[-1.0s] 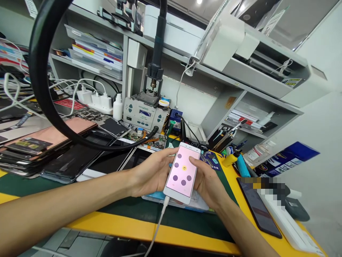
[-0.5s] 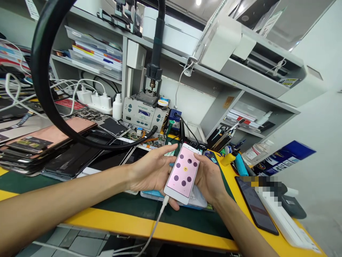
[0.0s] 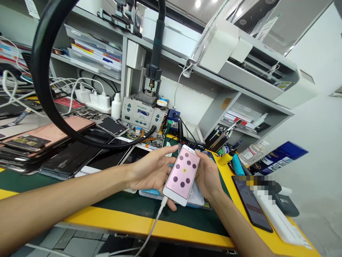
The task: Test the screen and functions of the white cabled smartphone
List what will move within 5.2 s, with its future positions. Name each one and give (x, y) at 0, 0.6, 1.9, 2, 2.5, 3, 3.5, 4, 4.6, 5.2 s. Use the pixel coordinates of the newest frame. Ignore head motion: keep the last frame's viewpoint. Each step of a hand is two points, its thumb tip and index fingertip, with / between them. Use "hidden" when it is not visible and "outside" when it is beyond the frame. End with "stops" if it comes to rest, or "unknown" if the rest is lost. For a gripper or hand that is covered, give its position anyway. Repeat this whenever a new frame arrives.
left hand: (178, 146)/(191, 169) (176, 143)/(189, 166) (176, 143)/(188, 165) (176, 143)/(188, 165) (176, 144)/(189, 165) (175, 144)/(190, 165) (175, 144)/(189, 165) (175, 145)/(186, 165) (174, 143)/(189, 163) (173, 144)/(189, 162)
right hand: (196, 151)/(191, 155) (195, 154)/(190, 152) (197, 165)/(185, 157) (196, 167)/(182, 160) (195, 170)/(180, 163) (196, 171)/(181, 168) (194, 173)/(180, 171) (191, 176)/(177, 174) (192, 182)/(178, 183) (194, 177)/(180, 176)

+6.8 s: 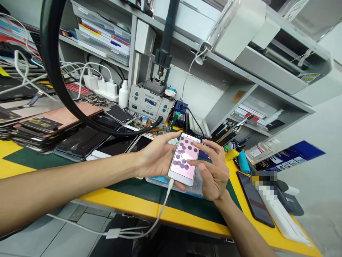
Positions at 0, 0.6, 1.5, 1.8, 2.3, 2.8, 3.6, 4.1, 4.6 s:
left hand: (181, 133)/(195, 153) (182, 134)/(196, 154) (181, 134)/(196, 153) (182, 134)/(197, 153) (182, 134)/(197, 153) (183, 134)/(198, 154) (184, 135)/(198, 156) (186, 136)/(199, 156) (187, 137)/(197, 158)
right hand: (202, 165)/(190, 164) (205, 162)/(190, 158) (207, 161)/(194, 160) (208, 159)/(195, 157) (208, 159)/(195, 157) (207, 157)/(195, 154) (204, 157)/(192, 154) (201, 157)/(189, 152) (197, 157)/(187, 150)

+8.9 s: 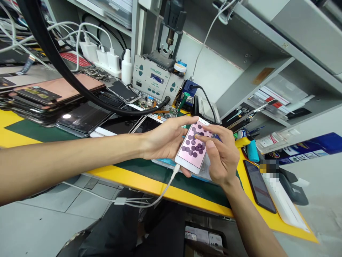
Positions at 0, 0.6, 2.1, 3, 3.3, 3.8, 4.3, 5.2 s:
white smartphone with cable: (194, 146) (195, 146) (196, 153) (196, 138) (197, 136) (199, 136) (198, 136) (199, 141)
left hand: (200, 118)/(212, 141) (200, 119)/(211, 142) (206, 132)/(214, 153) (193, 124)/(207, 133) (191, 131)/(205, 132) (191, 140)/(202, 132) (191, 125)/(202, 135) (197, 124)/(212, 135)
right hand: (210, 144)/(197, 138) (210, 144)/(198, 137) (211, 145)/(201, 134) (214, 138)/(214, 120) (204, 146)/(199, 123) (211, 148)/(198, 124) (211, 151)/(199, 125) (215, 123)/(198, 127)

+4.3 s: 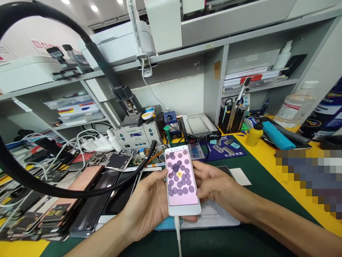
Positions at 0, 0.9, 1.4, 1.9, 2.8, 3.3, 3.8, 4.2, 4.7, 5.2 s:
white smartphone with cable: (181, 179) (184, 186) (187, 191) (189, 191) (185, 187) (185, 188) (186, 190) (170, 179) (168, 179) (166, 180)
left hand: (171, 170)/(189, 170) (166, 174)/(191, 173) (168, 174)/(195, 181) (173, 178)/(196, 173) (159, 166)/(188, 170) (160, 168)/(192, 172) (163, 171)/(193, 171) (157, 166)/(178, 164) (155, 166)/(175, 164) (155, 167)/(173, 160)
right hand: (198, 196)/(176, 166) (189, 156)/(180, 165) (181, 166)/(182, 170) (192, 174)/(189, 173) (181, 158)/(180, 166) (193, 159)/(184, 167) (194, 155)/(183, 167) (190, 175)/(185, 178) (219, 139)/(210, 143) (199, 137)/(196, 132)

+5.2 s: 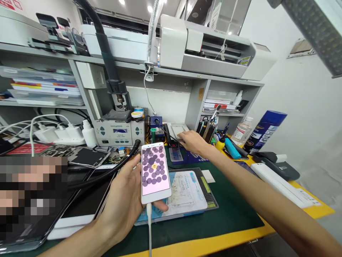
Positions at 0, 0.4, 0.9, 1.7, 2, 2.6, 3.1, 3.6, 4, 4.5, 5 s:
clear plastic tray: (179, 131) (178, 130) (179, 130) (180, 132) (180, 132) (180, 130) (191, 128) (191, 127) (190, 126) (191, 124) (195, 126)
left hand: (148, 158)/(161, 156) (144, 157)/(161, 157) (144, 157)/(161, 157) (146, 158)/(160, 157) (145, 158)/(161, 159) (145, 158)/(161, 157) (145, 159)/(161, 158) (146, 159)/(160, 158) (148, 159)/(162, 159) (148, 159)/(163, 163) (147, 160)/(162, 160)
right hand: (181, 142)/(179, 138) (186, 135)/(183, 132) (187, 137)/(184, 135) (188, 144)/(188, 141) (187, 144)/(187, 140) (190, 133)/(189, 132) (196, 132)/(197, 130) (194, 129)/(196, 131) (194, 128)/(196, 127) (195, 129)/(196, 129) (196, 126)/(200, 124)

